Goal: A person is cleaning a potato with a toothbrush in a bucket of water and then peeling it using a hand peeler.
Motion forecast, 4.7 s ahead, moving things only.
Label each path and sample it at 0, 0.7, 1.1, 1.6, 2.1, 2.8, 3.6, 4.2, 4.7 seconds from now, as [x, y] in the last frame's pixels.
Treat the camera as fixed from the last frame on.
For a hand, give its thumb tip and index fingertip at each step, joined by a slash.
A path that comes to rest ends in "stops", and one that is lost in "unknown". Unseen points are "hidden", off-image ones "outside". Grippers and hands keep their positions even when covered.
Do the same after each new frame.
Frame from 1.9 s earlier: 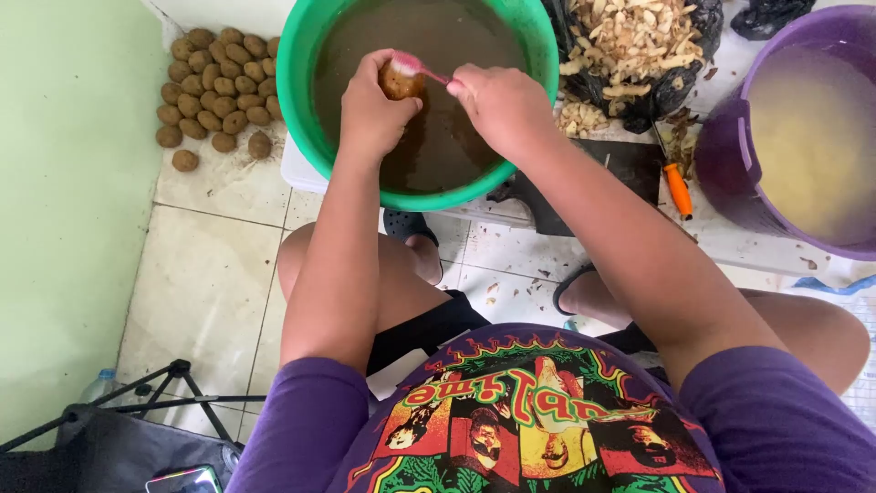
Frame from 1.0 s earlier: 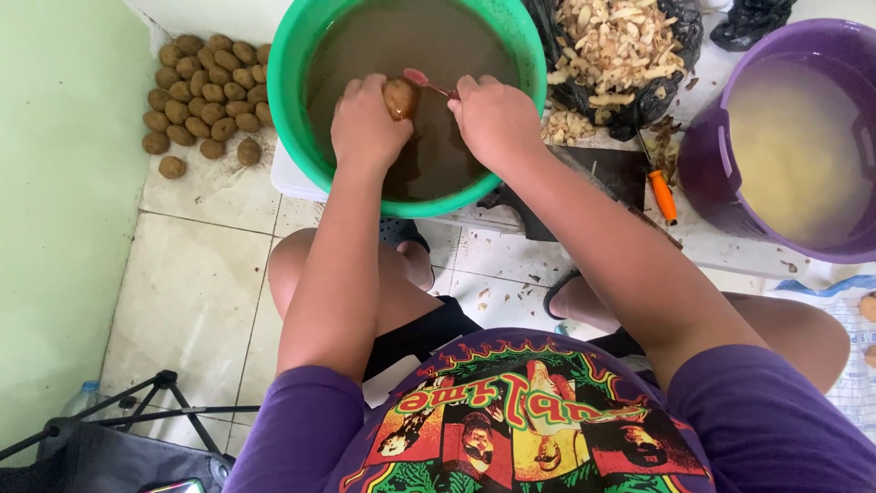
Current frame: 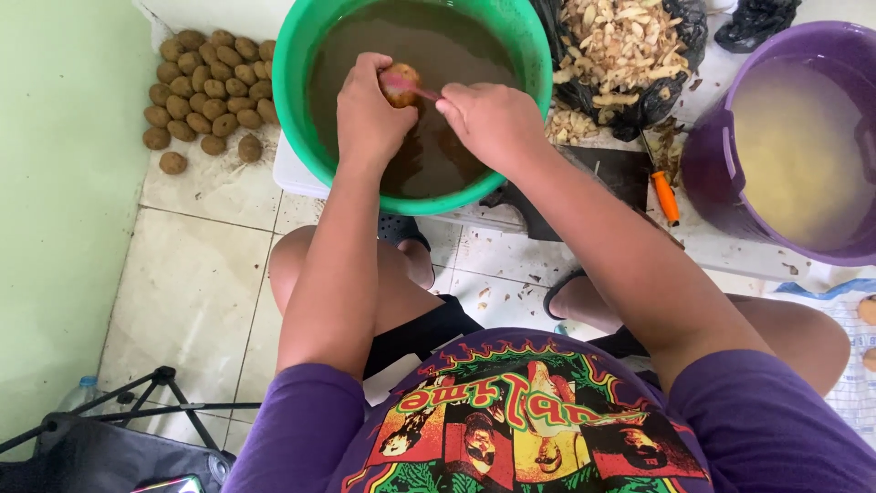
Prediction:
pink toothbrush: [431, 95] [430, 91] [438, 78] [434, 87] [431, 92] [430, 102] [444, 69] stops
left hand: [408, 112]/[388, 66] [410, 100]/[378, 38] [410, 104]/[380, 39] [410, 103]/[379, 42] [412, 98]/[383, 46] [419, 100]/[379, 38] [419, 98]/[387, 59] [405, 106]/[385, 65] [410, 88]/[391, 34]
right hand: [443, 103]/[466, 117] [444, 100]/[464, 112] [451, 90]/[469, 102] [447, 95]/[463, 101] [443, 103]/[463, 105] [440, 111]/[460, 115] [457, 86]/[476, 95] [456, 86]/[472, 97] [462, 85]/[466, 84]

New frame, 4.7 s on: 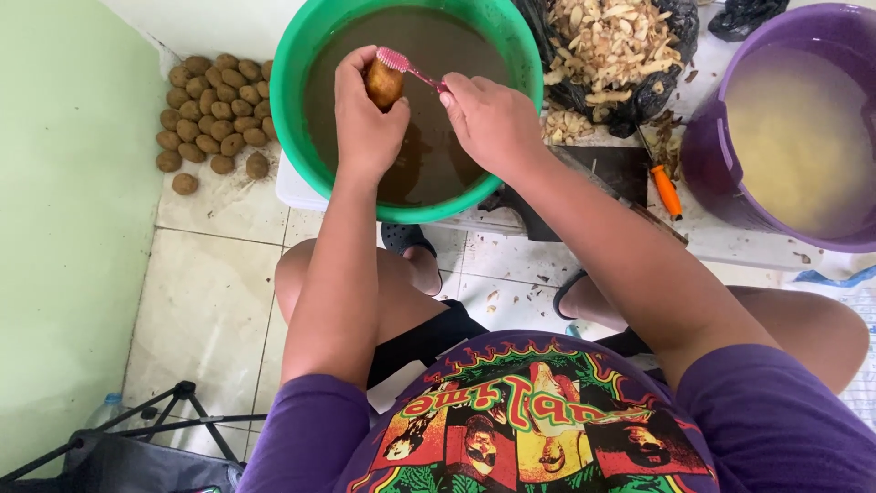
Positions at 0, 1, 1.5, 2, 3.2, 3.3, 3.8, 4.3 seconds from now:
brown potato: [383, 84] [384, 87] [386, 82] [380, 87] [385, 89] [384, 87] [389, 87] [404, 87]
pink toothbrush: [430, 81] [419, 111] [422, 103] [429, 84] [431, 82] [423, 99] [436, 76] [439, 61]
left hand: [399, 101]/[377, 51] [411, 103]/[373, 60] [402, 100]/[372, 61] [404, 92]/[375, 59] [410, 101]/[377, 64] [408, 100]/[375, 65] [411, 103]/[383, 61] [405, 92]/[408, 63]
right hand: [449, 95]/[453, 94] [434, 117]/[446, 118] [436, 110]/[449, 111] [446, 97]/[460, 107] [445, 95]/[464, 106] [440, 108]/[455, 114] [450, 90]/[465, 97] [457, 78]/[465, 84]

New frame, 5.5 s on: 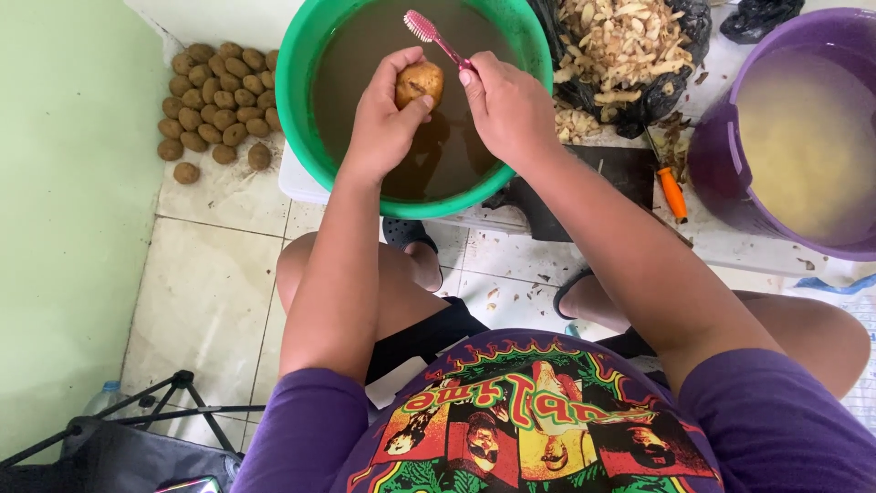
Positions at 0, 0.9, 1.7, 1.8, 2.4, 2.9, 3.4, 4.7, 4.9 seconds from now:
brown potato: [419, 85] [411, 99] [395, 89] [396, 92] [397, 84] [401, 87] [400, 81] hidden hidden
pink toothbrush: [452, 53] [453, 51] [428, 100] [433, 88] [445, 62] [432, 96] [443, 66] [448, 59] [447, 60]
left hand: [427, 100]/[424, 53] [411, 122]/[414, 71] [405, 110]/[388, 69] [404, 111]/[399, 77] [407, 112]/[393, 64] [415, 111]/[397, 67] [418, 102]/[398, 61] [411, 150]/[408, 123] [434, 137]/[403, 123]
right hand: [469, 72]/[476, 78] [470, 70]/[476, 77] [445, 107]/[458, 111] [450, 98]/[466, 107] [462, 78]/[475, 88] [446, 101]/[464, 111] [458, 79]/[475, 90] [463, 75]/[477, 89] [464, 74]/[476, 88]

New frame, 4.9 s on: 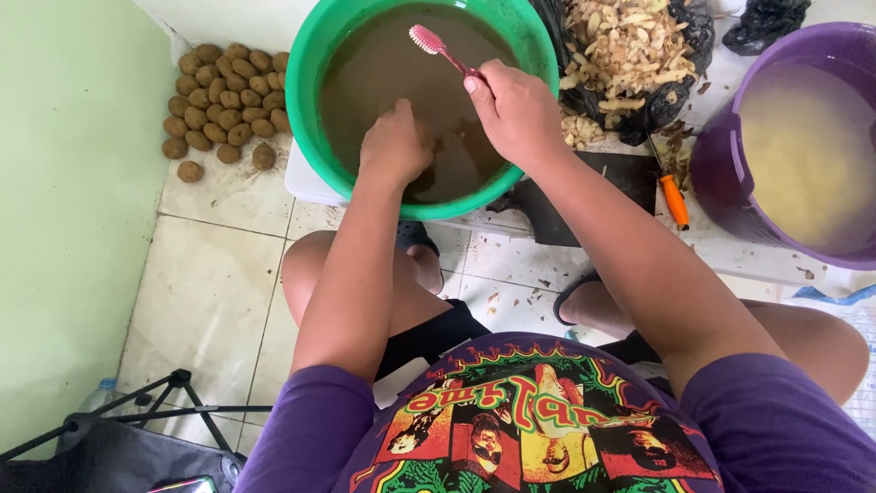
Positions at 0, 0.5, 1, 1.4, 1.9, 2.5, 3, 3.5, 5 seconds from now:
pink toothbrush: [457, 64] [448, 76] [448, 84] [443, 88] [452, 78] [452, 79] [439, 105] [442, 94] [450, 82]
left hand: [441, 140]/[411, 126] [429, 98]/[395, 54] [423, 106]/[387, 51] [429, 99]/[390, 48] [422, 95]/[400, 52] [422, 100]/[408, 54] [420, 101]/[399, 56] [423, 102]/[397, 68] [420, 105]/[403, 66]
right hand: [473, 78]/[485, 93] [465, 89]/[477, 99] [464, 94]/[482, 104] [457, 99]/[478, 107] [466, 90]/[484, 102] [468, 90]/[486, 103] [451, 112]/[473, 116] [459, 102]/[481, 114] [464, 91]/[483, 105]

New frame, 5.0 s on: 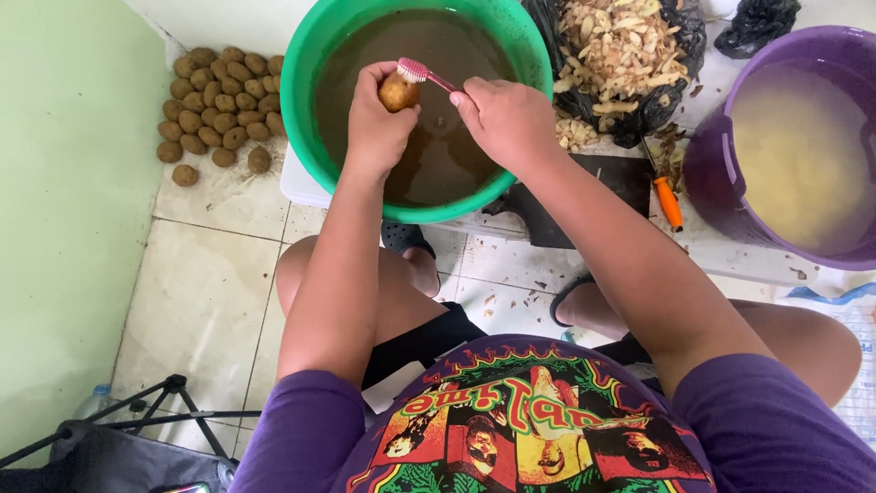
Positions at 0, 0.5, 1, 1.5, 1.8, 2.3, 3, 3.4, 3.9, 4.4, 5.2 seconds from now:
brown potato: [398, 92] [414, 91] [396, 82] [397, 84] [406, 79] [405, 85] [404, 92] [423, 126] [440, 115] [449, 116] [536, 114]
pink toothbrush: [445, 85] [447, 79] [433, 107] [441, 86] [445, 91] [454, 84] [443, 84] [460, 56] [577, 111] [596, 138] [624, 134]
orange-handled peeler: [661, 185] [661, 185] [661, 185] [661, 185] [661, 185] [661, 185] [661, 185] [661, 185] [661, 185] [657, 175] [650, 160]
left hand: [415, 108]/[398, 70] [431, 105]/[410, 56] [419, 113]/[383, 61] [422, 105]/[388, 60] [432, 101]/[394, 55] [422, 160]/[409, 139] [421, 113]/[390, 73] [424, 150]/[418, 107] [446, 131]/[437, 101] [467, 128]/[447, 108] [538, 112]/[536, 85]
right hand: [459, 95]/[478, 108] [461, 91]/[482, 104] [447, 116]/[469, 120] [456, 98]/[478, 110] [460, 100]/[483, 111] [465, 96]/[486, 108] [459, 94]/[474, 105] [478, 76]/[480, 72] [587, 128]/[583, 132] [640, 161]/[651, 152] [650, 197]/[656, 171]

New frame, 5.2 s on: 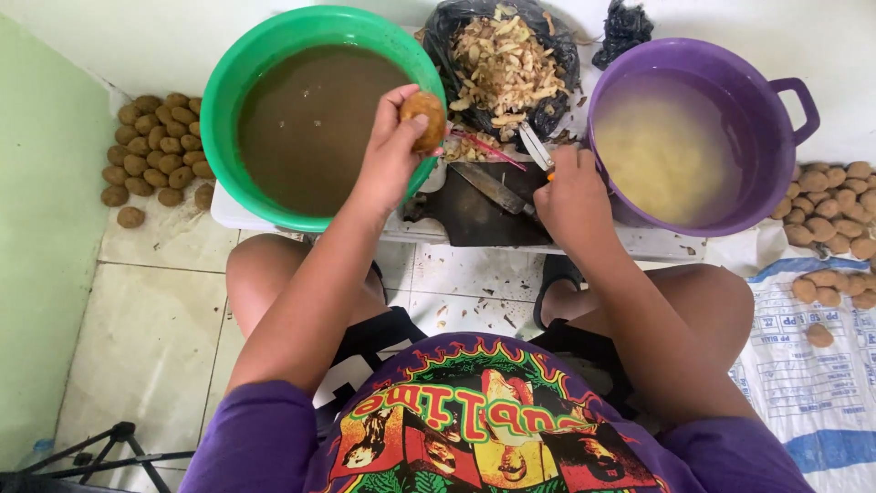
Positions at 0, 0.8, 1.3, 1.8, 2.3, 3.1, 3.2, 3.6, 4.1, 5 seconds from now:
brown potato: [423, 122] [485, 145] [490, 151] [492, 149] [494, 155] [497, 154] [498, 154] [515, 161] [505, 172] [488, 149]
orange-handled peeler: [543, 159] [518, 177] [529, 170] [519, 175] [521, 162] [538, 140] [539, 140] [570, 119] [554, 152] [547, 151]
left hand: [422, 120]/[420, 92] [465, 123]/[488, 112] [470, 131]/[494, 119] [467, 131]/[490, 119] [473, 139]/[495, 125] [481, 131]/[498, 116] [483, 133]/[499, 117] [500, 149]/[507, 130] [499, 157]/[503, 146] [481, 150]/[497, 116]
right hand: [555, 193]/[557, 167] [524, 193]/[524, 183] [530, 184]/[529, 173] [526, 196]/[521, 184] [520, 185]/[523, 176] [540, 165]/[534, 153] [540, 163]/[534, 152] [569, 138]/[566, 125] [527, 170]/[532, 163] [542, 165]/[548, 142]

